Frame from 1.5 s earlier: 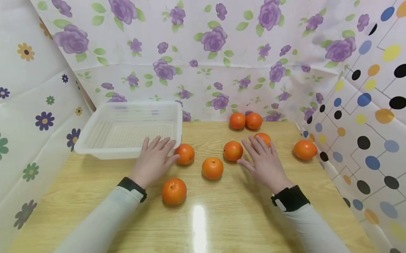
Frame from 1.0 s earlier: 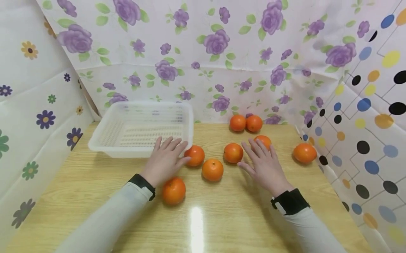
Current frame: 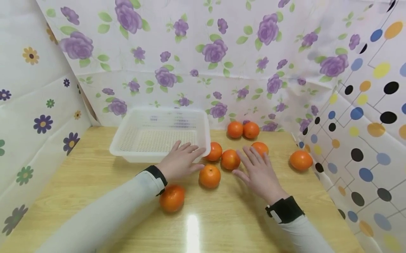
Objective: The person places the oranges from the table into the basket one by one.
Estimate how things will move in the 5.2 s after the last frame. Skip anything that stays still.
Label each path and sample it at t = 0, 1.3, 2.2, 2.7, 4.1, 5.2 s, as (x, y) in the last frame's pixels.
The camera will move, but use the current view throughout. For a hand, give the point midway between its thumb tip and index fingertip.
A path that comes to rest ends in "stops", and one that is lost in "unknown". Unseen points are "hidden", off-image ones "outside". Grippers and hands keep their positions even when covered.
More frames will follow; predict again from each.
white plastic basket: (162, 134) (174, 134) (178, 135) (183, 136) stops
deep orange-colored orange: (172, 198) (172, 198) (172, 198) (172, 198) (177, 197) (178, 162)
orange: (213, 151) (223, 142) (228, 147) (231, 148) stops
orange: (230, 160) (229, 161) (227, 167) (227, 171) stops
left hand: (203, 158) (202, 151) (184, 165) (186, 183) (182, 198) (181, 163)
right hand: (233, 160) (215, 155) (205, 156) (211, 155) stops

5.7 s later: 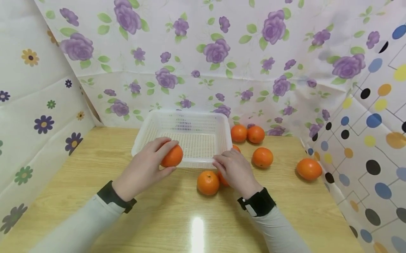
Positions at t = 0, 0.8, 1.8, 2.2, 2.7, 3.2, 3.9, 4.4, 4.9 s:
deep orange-colored orange: (171, 155) (164, 141) (164, 141) (164, 142) (164, 143) (163, 144) (163, 145) stops
left hand: (175, 155) (167, 140) (167, 139) (168, 141) (168, 141) (166, 143) (167, 145) stops

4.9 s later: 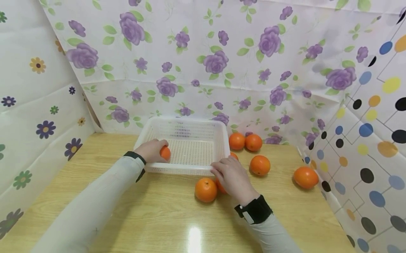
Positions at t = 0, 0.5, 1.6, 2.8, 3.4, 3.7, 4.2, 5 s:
left hand: (167, 153) (167, 154) (167, 147) (186, 180) (202, 193) (205, 193) (208, 191) (211, 188)

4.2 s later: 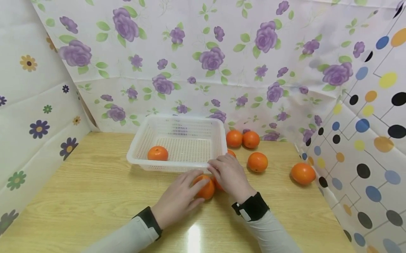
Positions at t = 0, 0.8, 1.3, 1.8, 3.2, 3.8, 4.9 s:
bright orange-colored orange: (203, 187) (204, 187) (204, 187) (204, 187) (200, 190) (195, 186) (187, 163)
left hand: (205, 189) (208, 186) (208, 188) (208, 189) (202, 192) (198, 190) (190, 166)

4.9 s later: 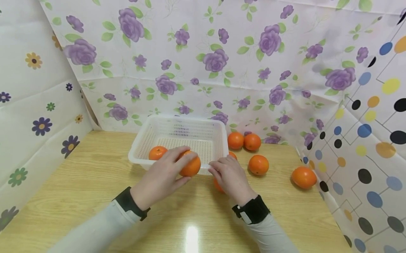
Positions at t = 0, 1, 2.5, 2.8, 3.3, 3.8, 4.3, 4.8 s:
bright orange-colored orange: (188, 164) (185, 160) (181, 151) (181, 150) (179, 148) (177, 148) (178, 151) (177, 153)
left hand: (192, 167) (189, 163) (184, 152) (184, 150) (182, 147) (181, 147) (182, 150) (181, 153)

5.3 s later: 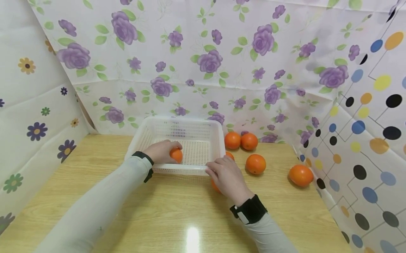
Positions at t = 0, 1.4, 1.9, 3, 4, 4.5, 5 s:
left hand: (178, 156) (178, 155) (174, 147) (163, 159) (156, 166) stops

